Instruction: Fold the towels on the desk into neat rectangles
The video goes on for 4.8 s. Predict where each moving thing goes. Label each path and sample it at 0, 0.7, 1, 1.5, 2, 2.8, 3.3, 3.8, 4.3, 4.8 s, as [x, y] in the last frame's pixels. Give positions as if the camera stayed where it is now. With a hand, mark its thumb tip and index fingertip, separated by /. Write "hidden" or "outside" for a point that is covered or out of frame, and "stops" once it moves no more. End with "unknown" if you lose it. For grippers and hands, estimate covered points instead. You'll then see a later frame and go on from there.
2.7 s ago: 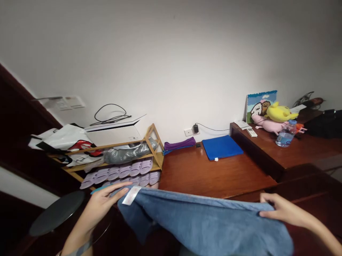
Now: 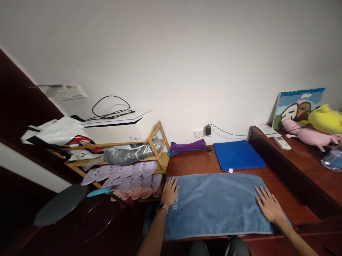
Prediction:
right hand: [257, 199]/[255, 188] [238, 179]/[237, 173] [252, 180]/[251, 175] [253, 177]/[250, 173] [251, 172]/[252, 172] [248, 175]/[247, 169] [249, 175]/[247, 171] [249, 176]/[249, 170] stops

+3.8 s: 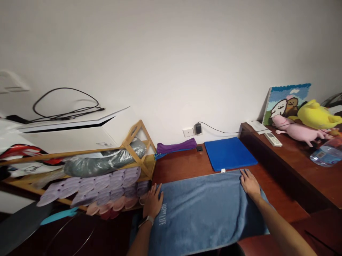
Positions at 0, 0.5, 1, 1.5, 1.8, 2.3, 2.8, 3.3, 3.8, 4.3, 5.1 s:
left hand: [161, 192]/[161, 184] [162, 192]/[161, 184] [160, 191]/[160, 184] [167, 197]/[167, 187] [168, 197]/[167, 187] [167, 195]/[166, 186] [164, 192]/[164, 183] [164, 192]/[163, 183] [162, 194]/[162, 185] [160, 204]/[163, 198] [159, 199]/[159, 199]
right hand: [242, 176]/[241, 169] [240, 176]/[242, 169] [241, 176]/[243, 170] [218, 183]/[217, 174] [229, 181]/[229, 174] [242, 180]/[241, 173] [243, 178]/[242, 171] [243, 179]/[243, 170] [243, 179]/[245, 171] [246, 184]/[243, 178] [247, 179]/[245, 178]

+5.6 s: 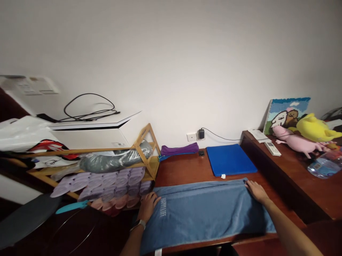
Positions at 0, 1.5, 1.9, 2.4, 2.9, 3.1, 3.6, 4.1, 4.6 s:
left hand: [160, 196]/[158, 199] [158, 232]/[160, 217] [150, 236]/[154, 221] [153, 240]/[156, 223] [165, 204]/[166, 194] [167, 199]/[167, 191] [166, 192]/[167, 189] [169, 193]/[168, 184] [171, 193]/[167, 183]
right hand: [245, 185]/[245, 185] [250, 214]/[245, 202] [261, 217]/[255, 202] [265, 225]/[259, 207] [247, 191]/[245, 182] [243, 187]/[241, 180] [243, 186]/[242, 180] [241, 186]/[241, 178] [241, 185]/[241, 177]

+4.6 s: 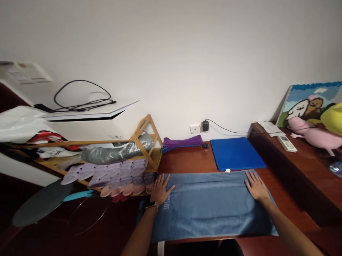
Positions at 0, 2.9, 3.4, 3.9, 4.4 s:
gray-blue towel: [212, 203] [211, 210] [180, 217] [180, 210] [180, 214]
left hand: [173, 186]/[169, 175] [272, 239]/[262, 223] [148, 245]/[149, 233] [146, 245]/[150, 233] [138, 235]/[143, 229]
right hand: [246, 181]/[247, 172] [239, 160]/[237, 162] [165, 175]/[162, 177] [165, 179]/[161, 176] [166, 173]/[167, 170]

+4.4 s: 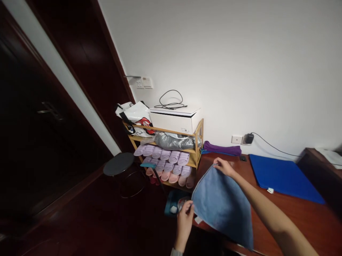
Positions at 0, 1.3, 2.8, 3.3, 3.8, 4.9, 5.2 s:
gray-blue towel: [224, 204] [294, 220] [254, 208] stops
left hand: [193, 204]/[193, 202] [234, 188]/[225, 188] [218, 202]/[221, 202] [228, 190]/[225, 180] [235, 190]/[234, 181] [221, 183]/[221, 175] [220, 182]/[218, 174]
right hand: [214, 166]/[214, 164] outside [272, 211]/[270, 200] [261, 193]/[262, 185] [263, 197]/[264, 189] [257, 194]/[258, 186] [257, 193]/[259, 185]

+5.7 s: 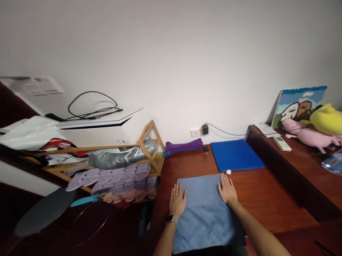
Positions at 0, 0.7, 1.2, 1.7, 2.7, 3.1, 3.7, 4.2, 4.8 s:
left hand: [185, 191]/[181, 182] [187, 185]/[185, 177] [202, 186]/[201, 176] [183, 188]/[181, 179] [181, 223]/[178, 207] [192, 219]/[190, 204] [176, 222]/[175, 207] [205, 193]/[204, 182] [180, 183]/[178, 174]
right hand: [219, 183]/[221, 174] [217, 182]/[219, 173] [219, 184]/[220, 175] [219, 185]/[219, 176] [226, 213]/[225, 199] [226, 219]/[226, 204] [223, 215]/[222, 202] [213, 179]/[213, 171] [214, 180]/[214, 171]

